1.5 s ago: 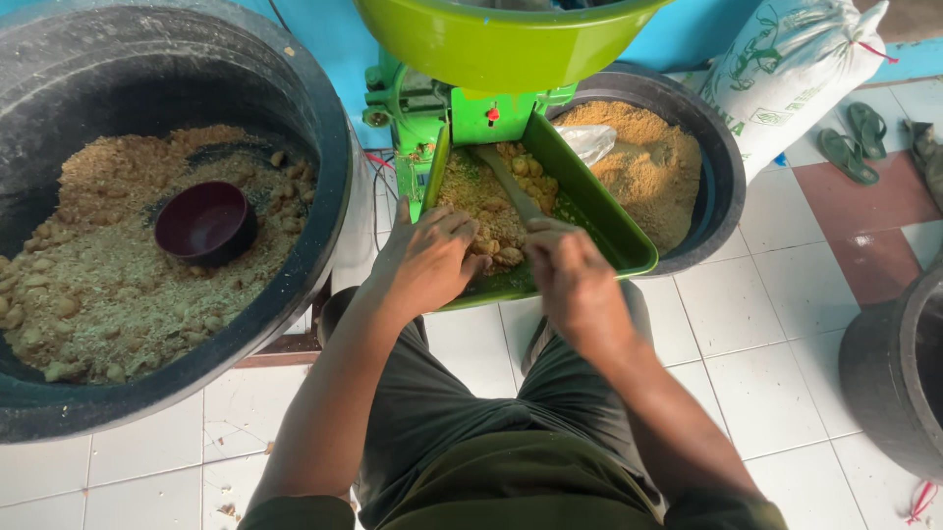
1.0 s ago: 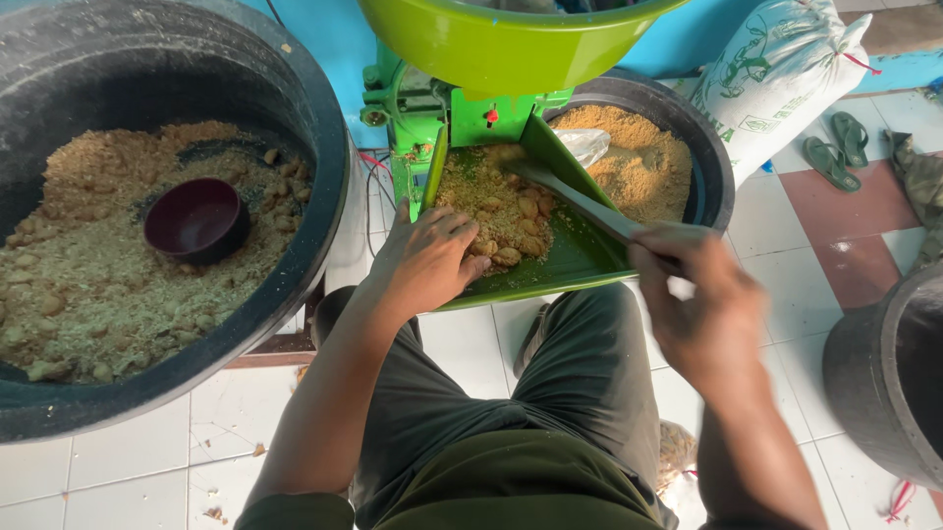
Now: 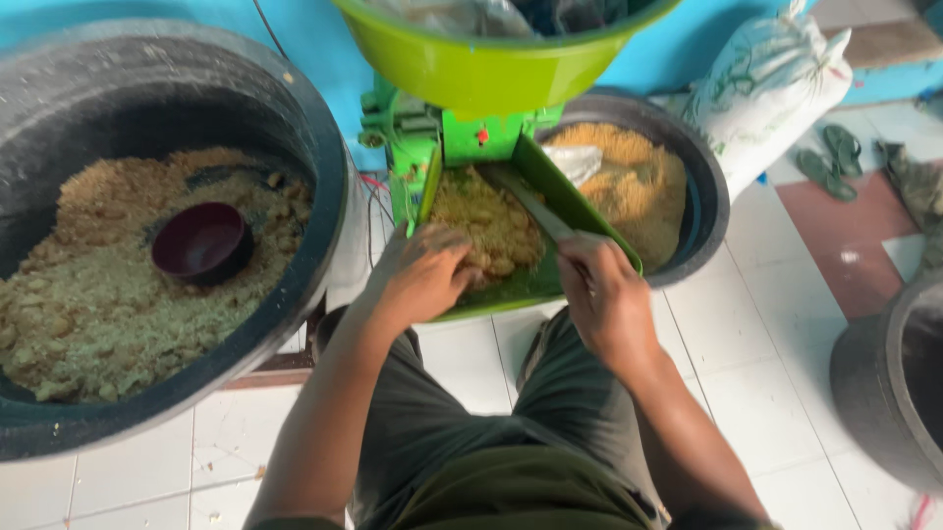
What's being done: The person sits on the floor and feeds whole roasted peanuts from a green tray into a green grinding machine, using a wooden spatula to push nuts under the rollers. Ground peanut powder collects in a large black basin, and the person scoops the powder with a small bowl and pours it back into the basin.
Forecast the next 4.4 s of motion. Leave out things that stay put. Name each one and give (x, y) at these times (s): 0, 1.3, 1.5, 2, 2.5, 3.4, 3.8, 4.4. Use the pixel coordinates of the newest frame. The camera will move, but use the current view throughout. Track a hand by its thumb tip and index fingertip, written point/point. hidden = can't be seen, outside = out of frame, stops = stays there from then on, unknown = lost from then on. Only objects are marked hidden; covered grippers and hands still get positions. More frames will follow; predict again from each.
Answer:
wooden spatula: (545, 219) (525, 213) (543, 227) (586, 224) (537, 211) (610, 244) (580, 230) (691, 264)
right hand: (568, 258)/(576, 247) (543, 255)/(551, 247) (560, 264)/(568, 253) (625, 254)/(636, 244) (558, 253)/(561, 242) (675, 283)/(684, 269) (628, 273)/(634, 264) (790, 299)/(794, 282)

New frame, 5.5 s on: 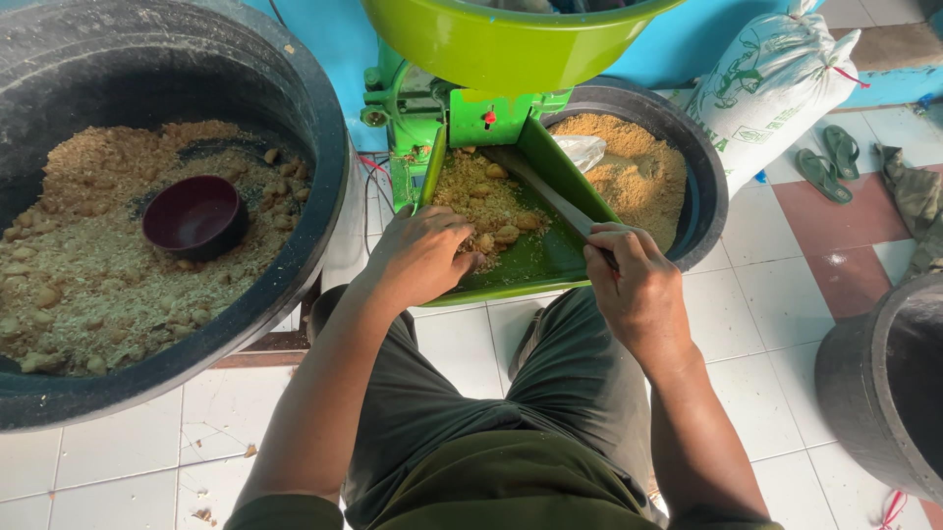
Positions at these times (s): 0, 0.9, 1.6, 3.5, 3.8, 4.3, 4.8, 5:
wooden spatula: (563, 208) (545, 196) (575, 213) hidden (660, 199) (567, 204) (579, 229) (545, 214)
left hand: (471, 257)/(468, 233) (471, 258)/(465, 235) (474, 260)/(469, 234) (662, 275)/(656, 271) (747, 322)/(744, 320) (514, 256)/(487, 262) (494, 264)/(460, 262) (495, 264)/(463, 264)
right hand: (590, 250)/(598, 239) (563, 232)/(566, 215) (616, 250)/(623, 238) unknown

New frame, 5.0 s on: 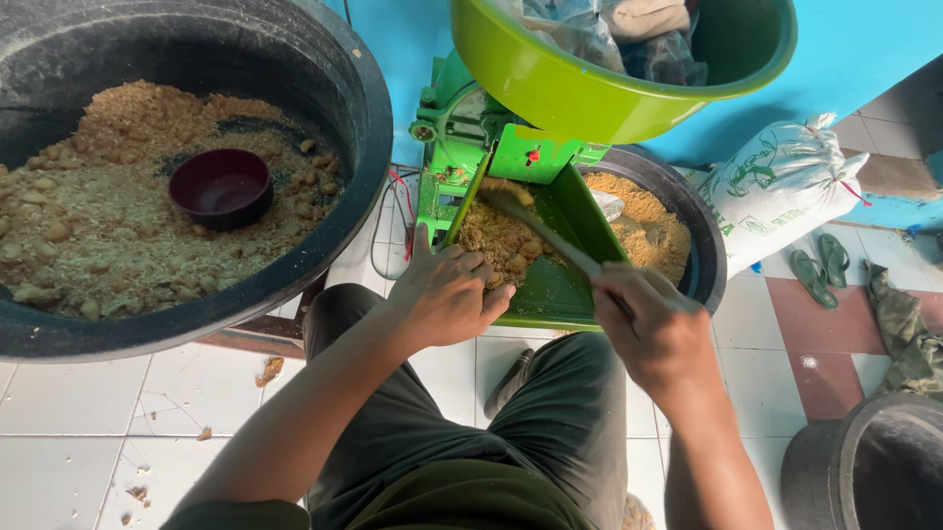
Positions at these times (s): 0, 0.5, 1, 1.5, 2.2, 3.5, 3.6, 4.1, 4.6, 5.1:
wooden spatula: (572, 255) (580, 242) (575, 245) (587, 250) (552, 257) (603, 266) (617, 265) (603, 249) (600, 257) (602, 271)
left hand: (507, 293)/(475, 287) (508, 295)/(480, 288) (509, 296)/(484, 286) (507, 298)/(486, 290) (505, 294)/(485, 284) (500, 291)/(487, 279) (500, 291)/(487, 278) (500, 291)/(488, 276) (499, 292)/(491, 272) (499, 292)/(484, 278)
right hand: (603, 296)/(605, 278) (598, 274)/(600, 258) (592, 285)/(594, 269) (621, 296)/(623, 279) (577, 307)/(578, 289) (625, 299)/(627, 287) (629, 293)/(632, 282) (620, 282)/(624, 270) (616, 288)/(622, 275) (617, 311)/(622, 295)

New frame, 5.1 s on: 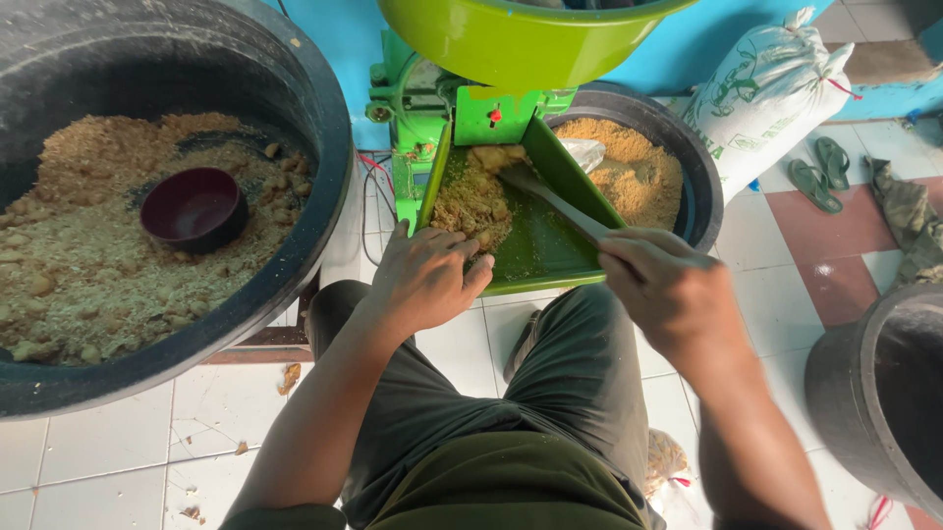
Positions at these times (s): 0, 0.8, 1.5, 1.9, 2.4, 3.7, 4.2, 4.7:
wooden spatula: (584, 222) (575, 226) (557, 222) (582, 231) (545, 189) (589, 207) (534, 216) (519, 212)
left hand: (487, 262)/(471, 250) (485, 260)/(469, 248) (482, 260)/(465, 249) (483, 261)/(467, 248) (486, 262)/(466, 261) (506, 236)/(476, 225) (452, 245)/(444, 234) (451, 242)/(450, 239)
right hand: (605, 260)/(608, 242) (585, 252)/(588, 239) (566, 252)/(569, 239) (597, 262)/(599, 250) (565, 227)/(567, 211) (627, 246)/(631, 234) (557, 250)/(568, 241) (538, 247)/(544, 235)

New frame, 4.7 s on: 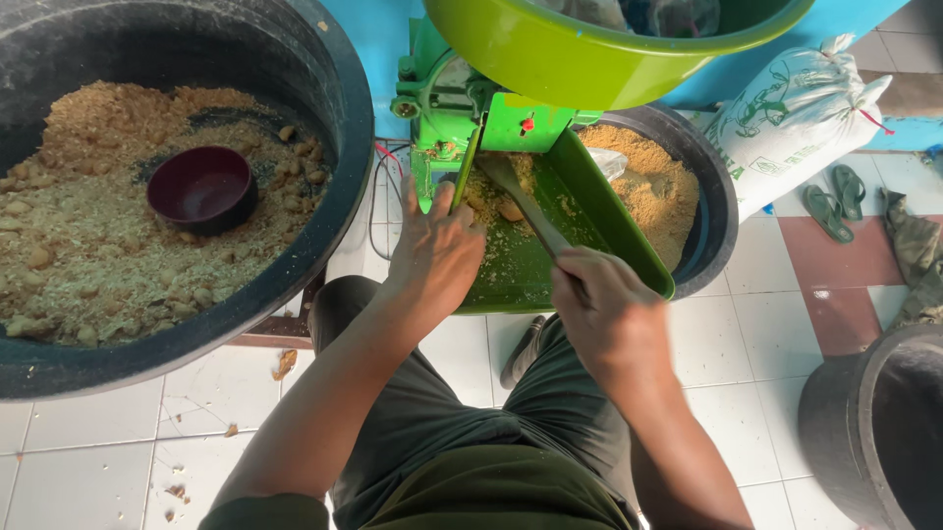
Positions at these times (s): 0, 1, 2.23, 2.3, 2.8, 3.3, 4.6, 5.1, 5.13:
wooden spatula: (544, 228) (598, 248) (557, 239) (553, 246) (624, 268) (609, 275) (650, 339) (591, 254) (589, 253)
left hand: (466, 248)/(466, 244) (456, 251)/(458, 248) (467, 227)/(477, 201) (467, 227)/(478, 203) (468, 232)/(469, 232) (460, 202)/(460, 208) (443, 260)/(457, 245) (438, 273)/(443, 238) (438, 272)/(445, 239)
right hand: (560, 266)/(568, 255) (613, 281)/(620, 270) (572, 275)/(577, 262) (568, 277)/(573, 264) (670, 318)/(674, 300) (652, 316)/(656, 300) (717, 409)/(743, 387) (611, 277)/(623, 271) (612, 278)/(624, 272)

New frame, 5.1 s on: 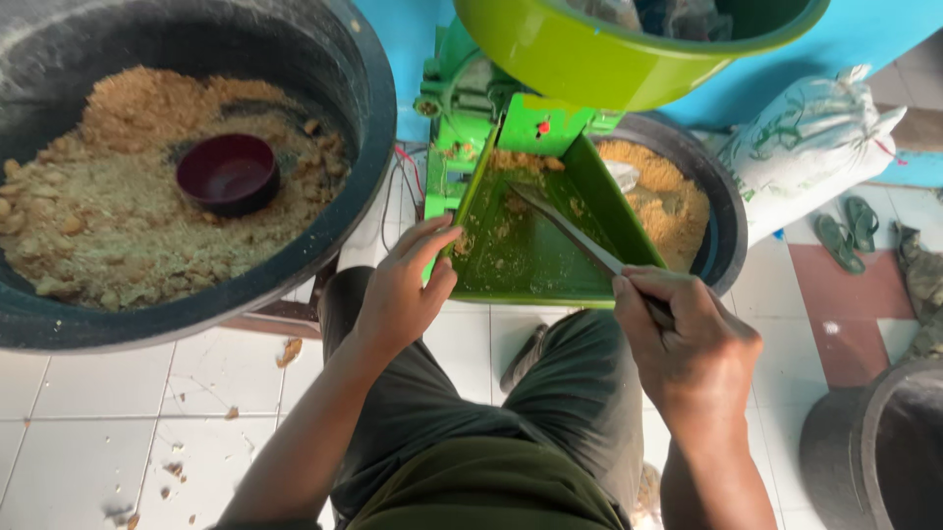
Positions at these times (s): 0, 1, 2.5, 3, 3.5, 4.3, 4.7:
wooden spatula: (595, 250) (600, 232) (119, 233) (122, 244) (88, 293) (80, 284) (87, 294)
small maroon bowl: (227, 174) (227, 174) (285, 160) (269, 163) (210, 41) (209, 194) (134, 101)
left hand: (448, 264)/(457, 232) (490, 229)/(487, 229) (156, 231)/(126, 230) (154, 240)/(134, 244) (106, 260)/(90, 256) (97, 257)/(85, 256) (102, 263)/(93, 262)
right hand: (616, 275)/(628, 270) (635, 269)/(655, 269) (315, 157)/(343, 151) (275, 132)/(281, 137) (215, 70)/(215, 2) (245, 199)/(173, 186) (152, 129)/(93, 74)

